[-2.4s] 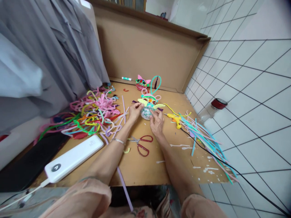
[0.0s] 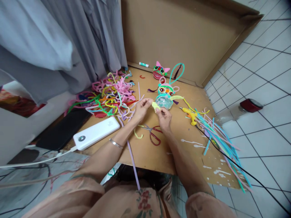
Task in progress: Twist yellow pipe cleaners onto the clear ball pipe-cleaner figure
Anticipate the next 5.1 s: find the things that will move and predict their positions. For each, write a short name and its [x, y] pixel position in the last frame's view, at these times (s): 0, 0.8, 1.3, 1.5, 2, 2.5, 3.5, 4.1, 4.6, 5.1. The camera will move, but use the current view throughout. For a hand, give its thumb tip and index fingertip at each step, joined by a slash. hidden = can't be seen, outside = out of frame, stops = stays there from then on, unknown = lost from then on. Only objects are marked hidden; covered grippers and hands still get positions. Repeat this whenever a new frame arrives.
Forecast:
pale yellow pipe-cleaner wing: [155, 106] [154, 108] [155, 109] [154, 108] [158, 103] [158, 105] [158, 110] [158, 113] [162, 108] [158, 103]
left hand: [153, 100]/[152, 103] [154, 101]/[151, 106] [156, 103]/[154, 107] [155, 102]/[153, 106] [159, 107]/[157, 107] [160, 107]/[157, 107] [158, 105]/[156, 108] [160, 107]/[157, 111] [162, 110]/[159, 112] [161, 109]/[160, 110]
right hand: [157, 109]/[157, 114] [155, 109]/[155, 115] [155, 109]/[156, 116] [154, 110]/[155, 116] [159, 107]/[158, 112] [161, 107]/[159, 105] [160, 108]/[161, 110] [161, 108]/[161, 111] [165, 105]/[164, 108] [161, 107]/[162, 110]

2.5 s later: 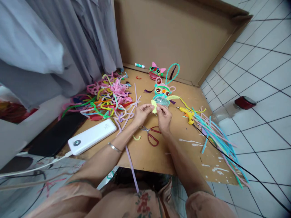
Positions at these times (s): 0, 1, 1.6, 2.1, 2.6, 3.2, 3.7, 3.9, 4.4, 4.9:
pale yellow pipe-cleaner wing: [154, 106] [154, 111] [154, 113] [158, 108] [155, 103] [154, 104] [154, 103] [153, 103] [155, 103] [153, 89]
left hand: [156, 107]/[154, 108] [154, 106]/[153, 109] [157, 107]/[153, 111] [159, 111]/[156, 112] [158, 110]/[156, 111] [157, 109]/[154, 113] [157, 109]/[154, 113] [157, 109]/[155, 111] [158, 108]/[155, 111] [156, 92]/[153, 95]
right hand: [158, 108]/[156, 105] [157, 108]/[157, 110] [157, 108]/[157, 111] [162, 105]/[160, 108] [157, 107]/[158, 110] [154, 108]/[156, 111] [154, 108]/[156, 111] [155, 107]/[156, 110] [158, 107]/[158, 108] [162, 107]/[162, 100]

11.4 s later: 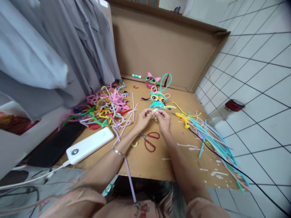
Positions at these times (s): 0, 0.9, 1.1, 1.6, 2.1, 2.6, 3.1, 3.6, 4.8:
left hand: [154, 113]/[153, 113] [157, 114]/[155, 115] [153, 110]/[155, 113] [158, 114]/[154, 119] [159, 115]/[155, 120] [154, 111]/[152, 116] [155, 112]/[153, 116] [157, 113]/[155, 116] [157, 114]/[156, 116]
right hand: [156, 112]/[156, 113] [158, 111]/[158, 114] [162, 109]/[162, 112] [163, 109]/[162, 113] [165, 108]/[165, 114] [159, 102]/[159, 107] [159, 105]/[160, 109] [159, 106]/[161, 110] [159, 106]/[162, 111]

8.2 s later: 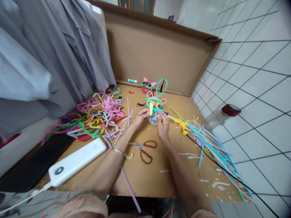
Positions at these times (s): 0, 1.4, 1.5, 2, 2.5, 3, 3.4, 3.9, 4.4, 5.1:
pale yellow pipe-cleaner wing: [151, 108] [148, 108] [148, 108] [146, 107] [145, 108] [144, 108] [144, 109] [142, 107] stops
left hand: [152, 113]/[150, 114] [148, 111]/[147, 110] [149, 111]/[148, 110] [147, 111]/[146, 110] [146, 111]/[145, 111] [147, 112]/[146, 111] [147, 113]/[148, 110] [144, 112]/[145, 110] [149, 110]/[143, 111] [148, 109]/[146, 111]
right hand: [158, 115]/[155, 112] [154, 121]/[151, 115] [154, 121]/[151, 115] [158, 117]/[161, 114] [156, 118]/[160, 114] [156, 119]/[158, 113] stops

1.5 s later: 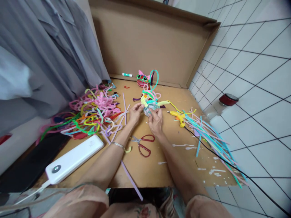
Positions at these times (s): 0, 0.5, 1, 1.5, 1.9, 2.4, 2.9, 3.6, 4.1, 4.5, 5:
pale yellow pipe-cleaner wing: [144, 102] [142, 101] [141, 102] [140, 102] [140, 103] [138, 102] [135, 104] [138, 103] [140, 103] stops
right hand: [151, 115]/[148, 109] [155, 111]/[158, 108] [153, 111]/[157, 108] [152, 112]/[155, 107] stops

